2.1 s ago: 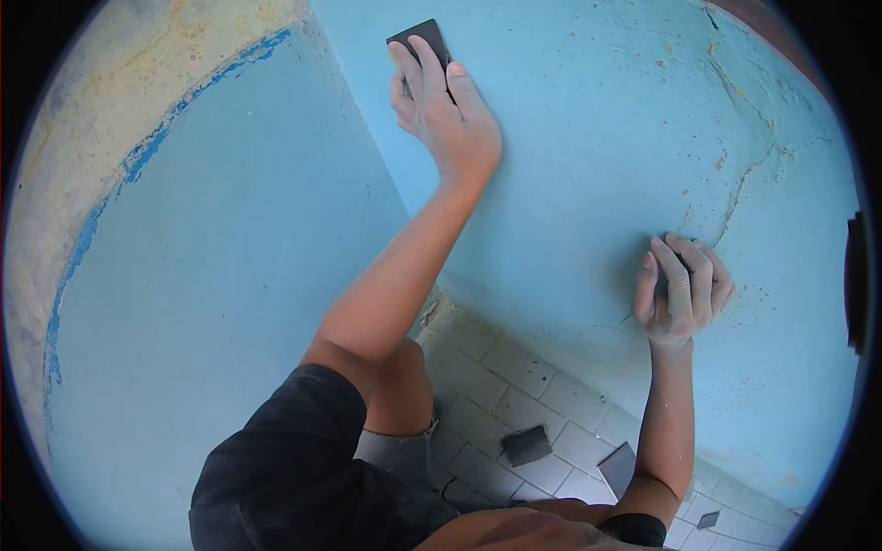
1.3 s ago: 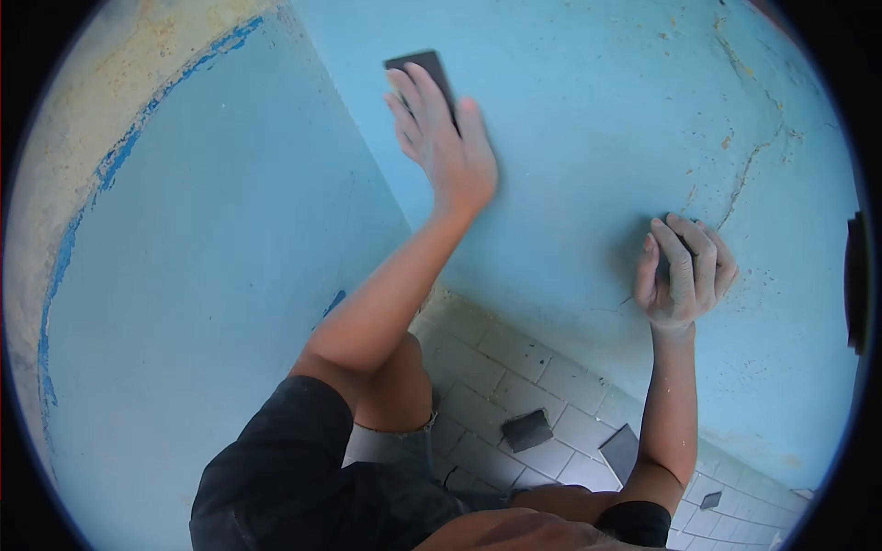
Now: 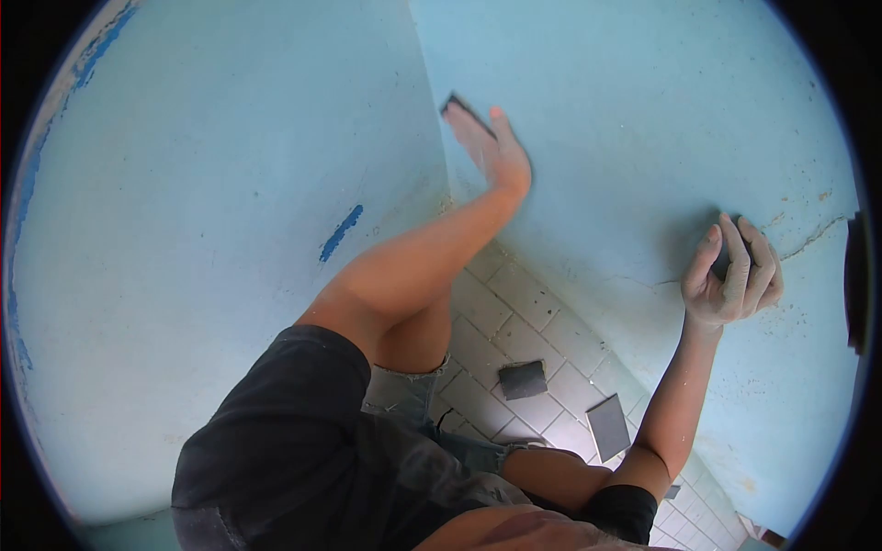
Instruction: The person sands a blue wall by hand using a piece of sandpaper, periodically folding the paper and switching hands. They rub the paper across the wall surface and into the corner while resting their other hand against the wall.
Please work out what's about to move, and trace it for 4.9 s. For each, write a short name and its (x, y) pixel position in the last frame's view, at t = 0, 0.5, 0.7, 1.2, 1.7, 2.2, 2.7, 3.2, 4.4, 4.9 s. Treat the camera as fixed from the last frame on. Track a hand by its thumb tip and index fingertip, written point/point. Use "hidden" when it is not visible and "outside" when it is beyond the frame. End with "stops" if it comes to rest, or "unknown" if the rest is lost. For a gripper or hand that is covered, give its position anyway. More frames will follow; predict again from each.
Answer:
folded dark sandpaper: (467, 116) (469, 142) (458, 129) (487, 153) (514, 167) (582, 187) (608, 239) (650, 200) (603, 178) (479, 159)
left hand: (495, 109)/(446, 105) (478, 127)/(463, 151) (472, 113)/(440, 124) (489, 133)/(476, 159) (507, 139)/(496, 141) (559, 149)/(592, 162) (588, 219)/(624, 227) (611, 190)/(618, 164) (561, 133)/(574, 105) (463, 128)/(464, 133)
right hand: (717, 221)/(721, 219) (717, 221)/(720, 218) (708, 221)/(711, 218) (703, 219)/(706, 217) (674, 223)/(679, 220) (553, 211)/(609, 145) (651, 200)/(677, 168) (673, 251)/(693, 235) (608, 227)/(609, 210) (656, 215)/(689, 175)

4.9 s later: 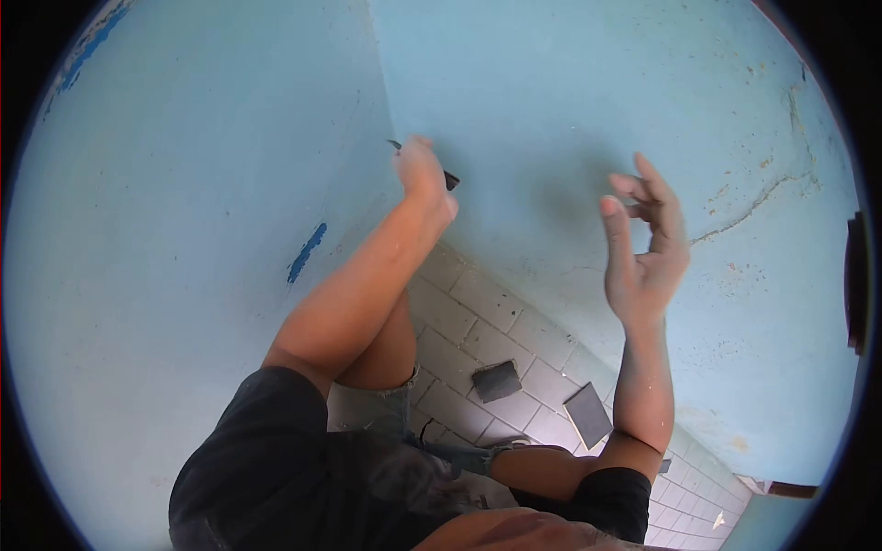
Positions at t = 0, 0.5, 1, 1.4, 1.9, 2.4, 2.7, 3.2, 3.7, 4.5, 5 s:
folded dark sandpaper: (436, 169) (413, 134) (409, 123) (411, 117) (400, 139) (411, 111) (405, 141) (418, 105) (408, 161) (493, 132) (536, 212)
left hand: (420, 141)/(420, 146) (414, 122)/(408, 150) (420, 132)/(414, 131) (422, 125)/(403, 119) (415, 138)/(406, 136) (416, 113)/(400, 105) (417, 133)/(395, 129) (422, 123)/(406, 116) (418, 149)/(402, 154) (454, 106)/(480, 104) (525, 159)/(537, 180)
right hand: (608, 199)/(635, 161) (736, 219)/(754, 211) (695, 209)/(700, 205) (698, 211)/(701, 208) (683, 208)/(687, 204) (681, 203)/(685, 196) (673, 203)/(675, 196) (655, 200)/(656, 196) (654, 201)/(652, 196) (572, 209)/(576, 193) (534, 221)/(535, 160)

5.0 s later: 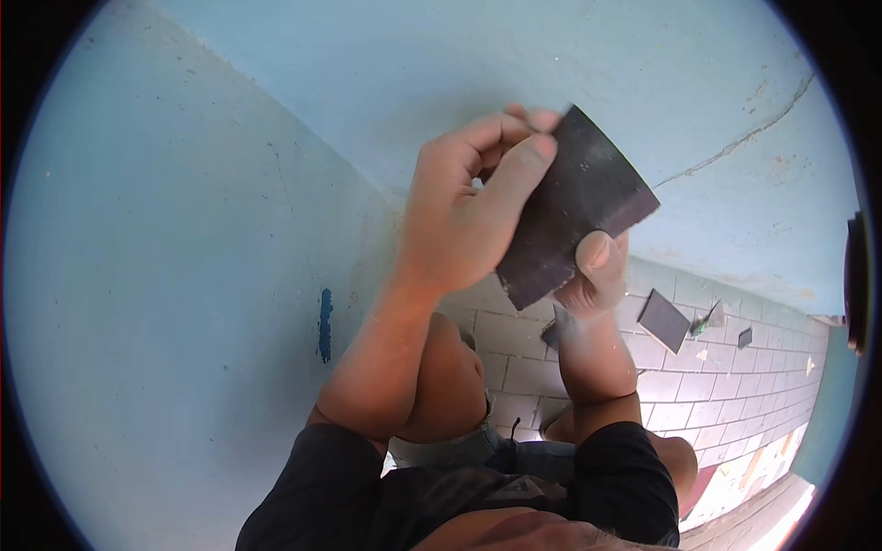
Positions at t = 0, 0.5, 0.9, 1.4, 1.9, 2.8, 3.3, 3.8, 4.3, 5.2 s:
folded dark sandpaper: (575, 207) (647, 189) (557, 169) (658, 173) (648, 161) (578, 135) (586, 136) (561, 145) (715, 220) (485, 167)
left hand: (523, 131)/(547, 146) (280, 132)/(309, 83) (333, 110)/(341, 80) (387, 40)/(321, 20) (401, 101)/(313, 75) (398, 108)/(300, 78) (462, 110)/(431, 99) (564, 170)/(560, 179) (473, 97)/(472, 56) (391, 99)/(325, 66)
right hand: (595, 250)/(536, 125) (632, 172)/(675, 185) (566, 162)/(600, 147) (639, 161)/(690, 171) (619, 141)/(680, 167) (512, 126)/(614, 143) (527, 150)/(605, 124) (509, 195)/(562, 153) (680, 208)/(738, 243) (449, 180)/(468, 152)

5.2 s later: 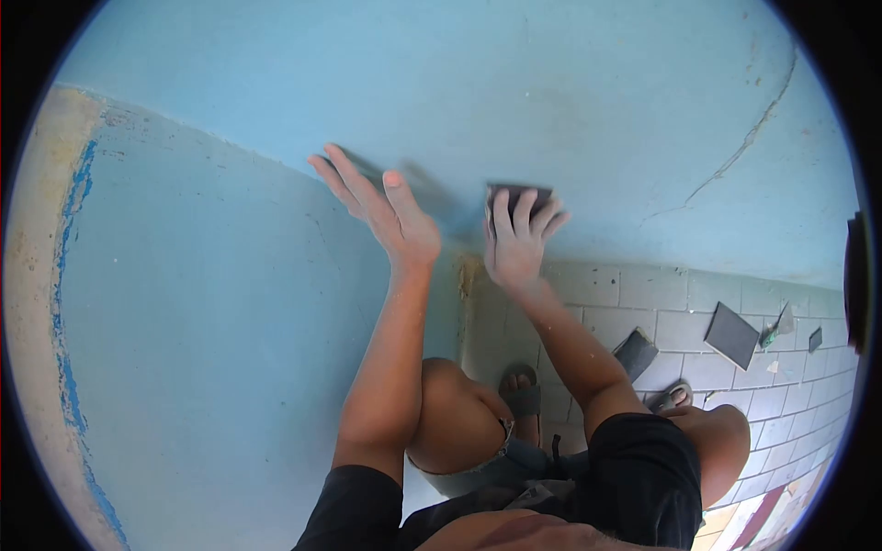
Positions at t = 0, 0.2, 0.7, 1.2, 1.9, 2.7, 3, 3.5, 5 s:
folded dark sandpaper: (518, 204) (572, 73) (506, 118) (535, 116) (600, 212) (665, 258) (648, 289) (686, 256) (689, 242)
right hand: (486, 221)/(498, 192) (500, 106)/(531, 48) (469, 146)/(476, 101) (476, 143)/(504, 93) (618, 246)/(599, 202) (662, 260)/(690, 259) (644, 286)/(653, 288) (685, 250)/(692, 253) (690, 238)/(693, 243)

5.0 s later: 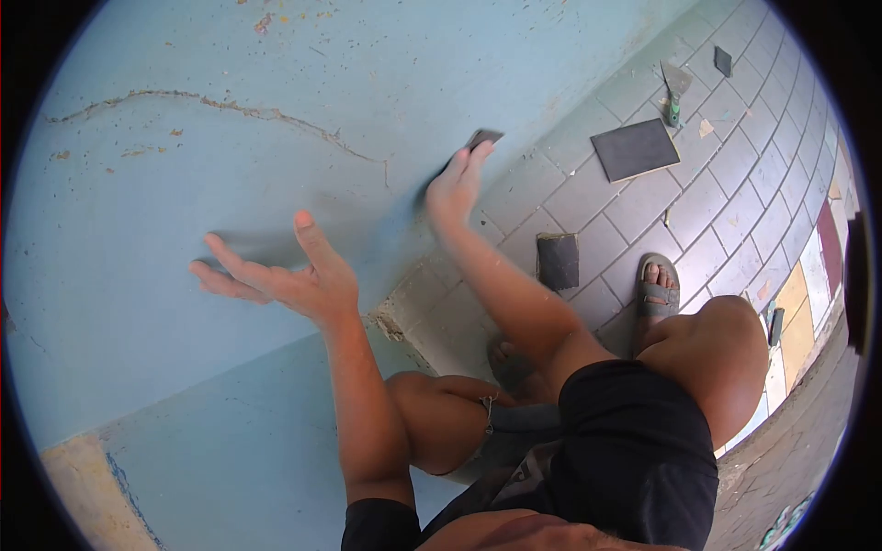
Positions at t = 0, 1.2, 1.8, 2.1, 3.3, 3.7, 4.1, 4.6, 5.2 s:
folded dark sandpaper: (478, 145) (536, 81) (490, 118) (458, 144) (478, 168) (474, 172) (471, 189) (499, 166) (502, 167)
left hand: (306, 208)/(208, 232) (315, 199)/(206, 230) (325, 212)/(223, 220) (332, 204)/(225, 210) (334, 219)/(218, 228) (333, 228)/(223, 233) (325, 224)/(216, 244) (359, 208)/(236, 230) (359, 211)/(235, 235)
right hand: (468, 145)/(489, 137) (514, 90)/(540, 84) (449, 131)/(492, 120) (435, 152)/(488, 130) (467, 188)/(485, 161) (460, 192)/(477, 165) (462, 192)/(480, 179) (494, 172)/(508, 154) (496, 175)/(512, 157)

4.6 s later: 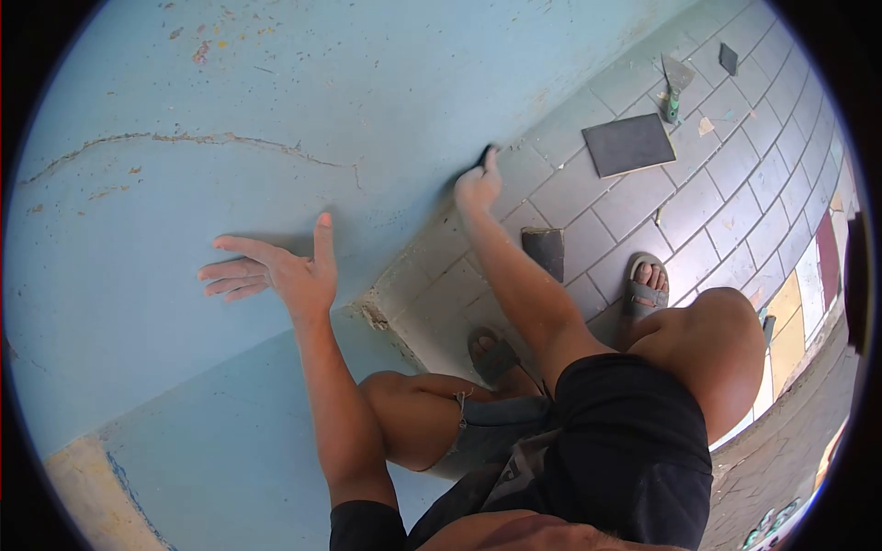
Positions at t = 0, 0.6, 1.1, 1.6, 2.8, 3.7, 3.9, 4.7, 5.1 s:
folded dark sandpaper: (485, 157) (489, 158) (488, 154) (530, 122) (487, 159) (455, 183) (506, 139) (493, 153) (487, 158)
right hand: (479, 164)/(495, 145) (481, 167)/(499, 147) (480, 163)/(496, 145) (519, 132)/(536, 120) (472, 168)/(495, 154) (447, 193)/(471, 169) (486, 152)/(515, 132) (477, 161)/(501, 143) (473, 170)/(498, 152)

